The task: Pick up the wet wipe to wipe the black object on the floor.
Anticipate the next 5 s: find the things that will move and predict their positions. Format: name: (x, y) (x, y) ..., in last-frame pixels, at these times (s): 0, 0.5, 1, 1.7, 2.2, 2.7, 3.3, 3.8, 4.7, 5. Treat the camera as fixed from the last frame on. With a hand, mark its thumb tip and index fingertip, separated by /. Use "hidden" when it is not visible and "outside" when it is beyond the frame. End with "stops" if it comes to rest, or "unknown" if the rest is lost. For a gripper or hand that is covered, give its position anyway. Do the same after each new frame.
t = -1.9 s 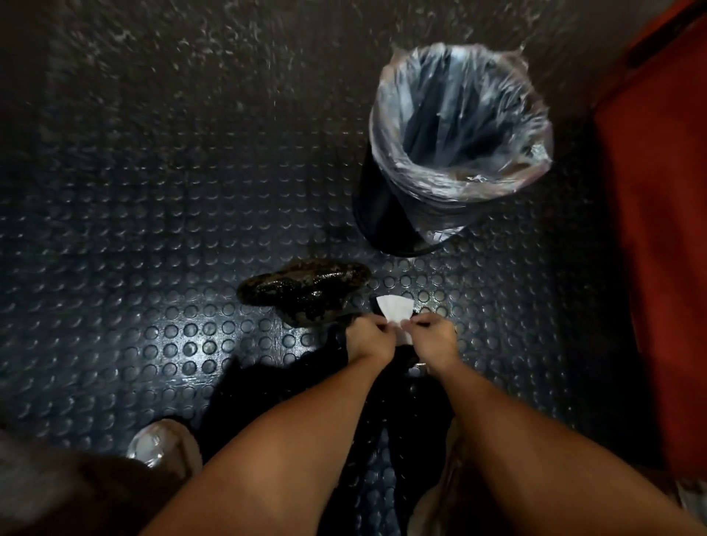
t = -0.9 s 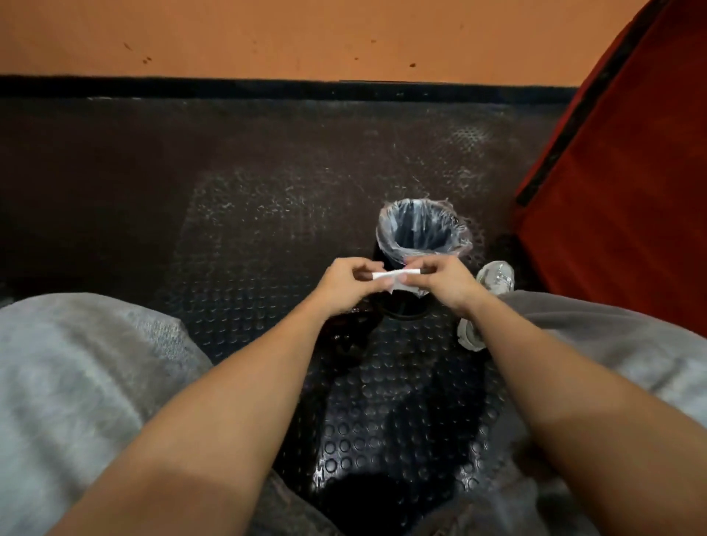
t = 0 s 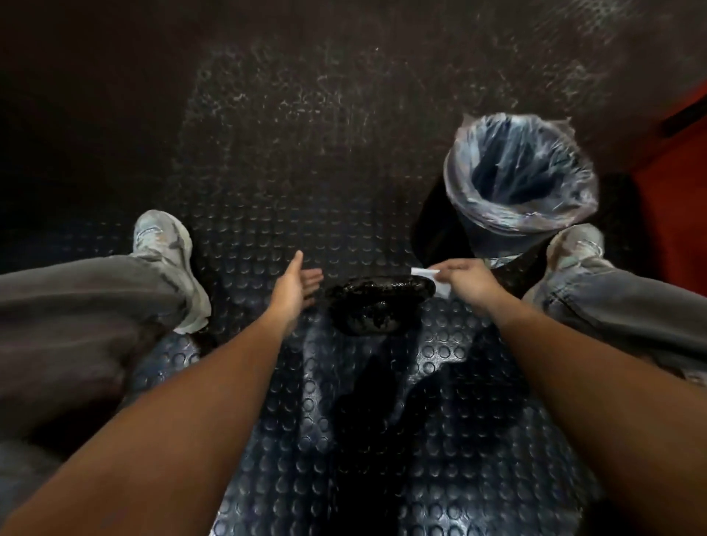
white wet wipe: (434, 281) (436, 296) (433, 297) (439, 292) (438, 287) (441, 290) (440, 293) (437, 294) stops
left hand: (303, 255)/(326, 275) (308, 266)/(339, 289) (307, 266)/(341, 287) (304, 267)/(345, 289) (304, 266)/(345, 289) (302, 268)/(344, 289) (301, 269)/(347, 288) (301, 269)/(345, 288) (325, 295)/(339, 290) (327, 294)/(339, 290)
right hand: (437, 279)/(428, 275) (437, 284)/(421, 289) (428, 285)/(418, 289) (428, 280)/(421, 287) (420, 274)/(417, 280) (432, 284)/(425, 287) (426, 284)/(418, 288) (423, 287)/(416, 291) (423, 282)/(415, 288) (429, 287)/(416, 289)

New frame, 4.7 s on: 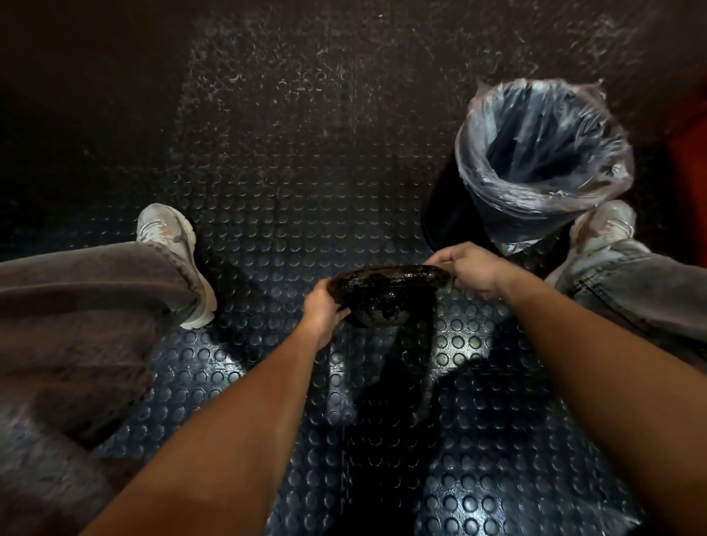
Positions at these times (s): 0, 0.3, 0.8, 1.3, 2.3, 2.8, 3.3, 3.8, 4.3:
left hand: (331, 287)/(345, 282) (332, 286)/(345, 281) (327, 281)/(342, 281) (314, 267)/(347, 280) (311, 264)/(352, 280) stops

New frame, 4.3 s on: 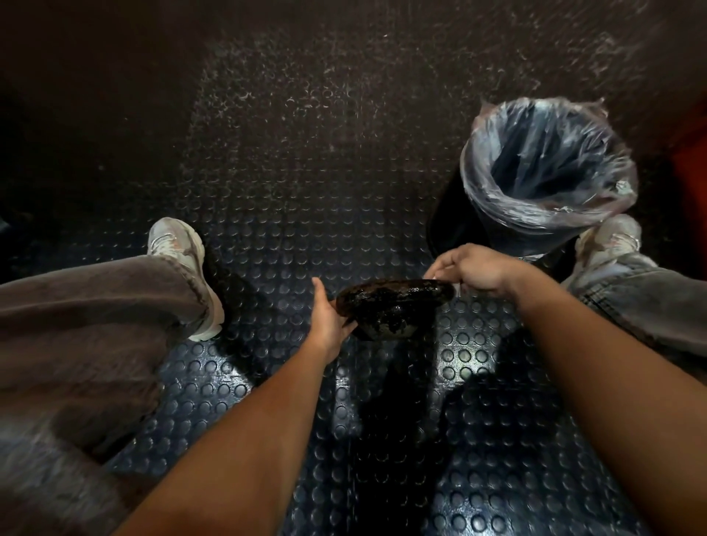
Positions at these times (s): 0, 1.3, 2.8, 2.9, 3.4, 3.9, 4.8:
white wet wipe: (456, 288) (464, 291) (462, 287) (452, 280) (449, 280) (444, 278) (425, 277)
right hand: (435, 278)/(427, 285) (458, 279)/(448, 283) (454, 275)/(444, 277) (440, 269)/(430, 275) (440, 271)/(429, 278) (440, 267)/(431, 274) (424, 273)/(416, 271)

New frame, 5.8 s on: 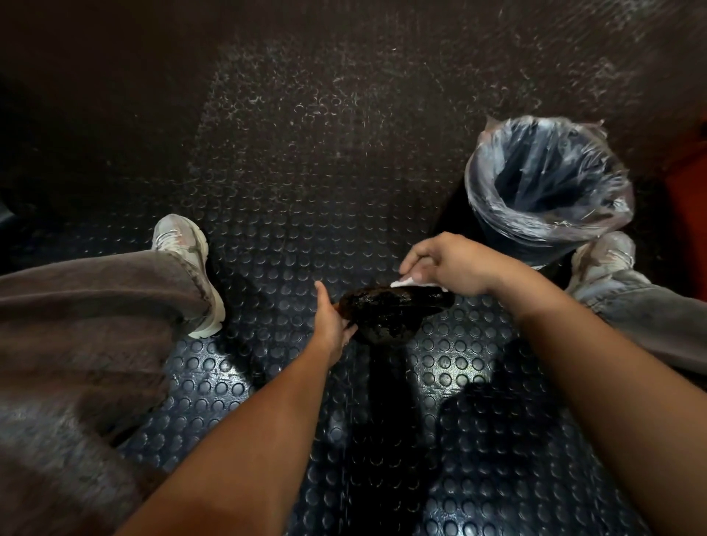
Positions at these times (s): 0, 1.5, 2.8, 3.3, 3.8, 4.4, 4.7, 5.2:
white wet wipe: (409, 283) (401, 283) (420, 283) (413, 284) (395, 285) (400, 283) (415, 284) (431, 282)
right hand: (414, 278)/(406, 277) (407, 274)/(394, 275) (426, 273)/(415, 276) (420, 279)/(411, 276) (405, 277)/(395, 279) (408, 279)/(399, 278) (422, 274)/(410, 282) (438, 270)/(424, 279)

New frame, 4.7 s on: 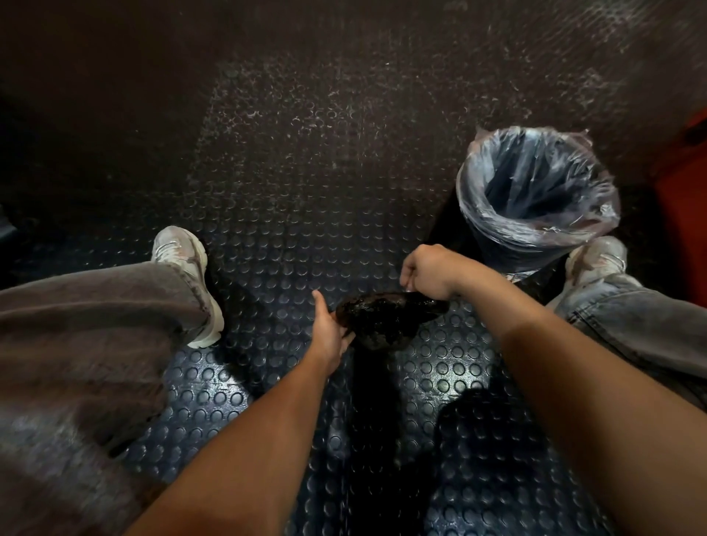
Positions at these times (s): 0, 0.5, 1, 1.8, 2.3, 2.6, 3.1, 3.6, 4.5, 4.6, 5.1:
white wet wipe: (410, 291) (426, 289) (426, 289) (396, 290) (399, 291) (427, 290) (426, 289) (421, 289) (388, 291) (405, 291) (396, 292)
right hand: (416, 281)/(404, 289) (432, 276)/(418, 286) (434, 275)/(420, 285) (406, 285)/(396, 283) (404, 287)/(395, 284) (433, 280)/(422, 284) (431, 284)/(422, 282) (430, 285)/(418, 284) (396, 288)/(388, 284) (412, 287)/(404, 283) (404, 291)/(397, 285)

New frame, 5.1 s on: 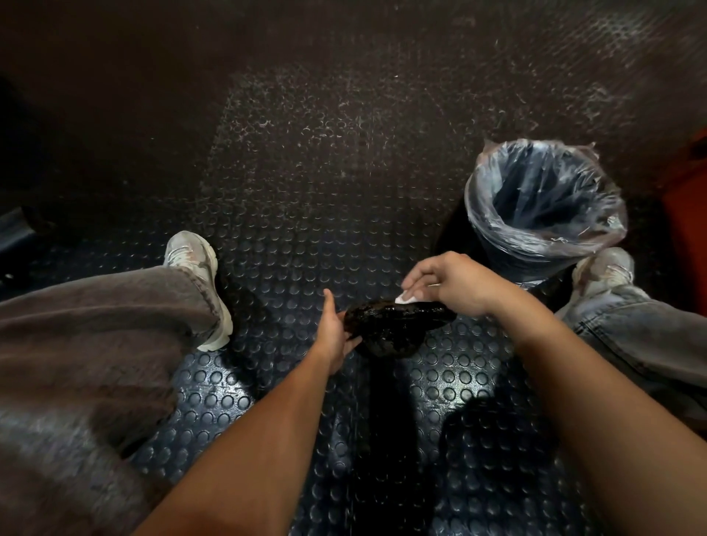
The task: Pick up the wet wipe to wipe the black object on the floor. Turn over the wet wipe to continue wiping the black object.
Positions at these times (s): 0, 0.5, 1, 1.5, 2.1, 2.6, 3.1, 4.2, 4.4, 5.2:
white wet wipe: (405, 300) (400, 297) (410, 297) (405, 260) (388, 259) (343, 317) (341, 312) (345, 304) (340, 313) (343, 306)
left hand: (328, 290)/(368, 311) (328, 291)/(368, 312) (336, 283)/(370, 310) (401, 265)/(401, 250) (381, 244)/(388, 241) (345, 306)/(354, 311) (345, 299)/(353, 321) (337, 286)/(356, 303) (325, 296)/(344, 311) (335, 289)/(354, 302)
right hand: (413, 299)/(406, 292) (409, 294)/(400, 291) (418, 290)/(404, 290) (406, 248)/(401, 234) (413, 247)/(416, 237) (459, 290)/(440, 310) (459, 288)/(440, 307) (476, 296)/(442, 309) stops

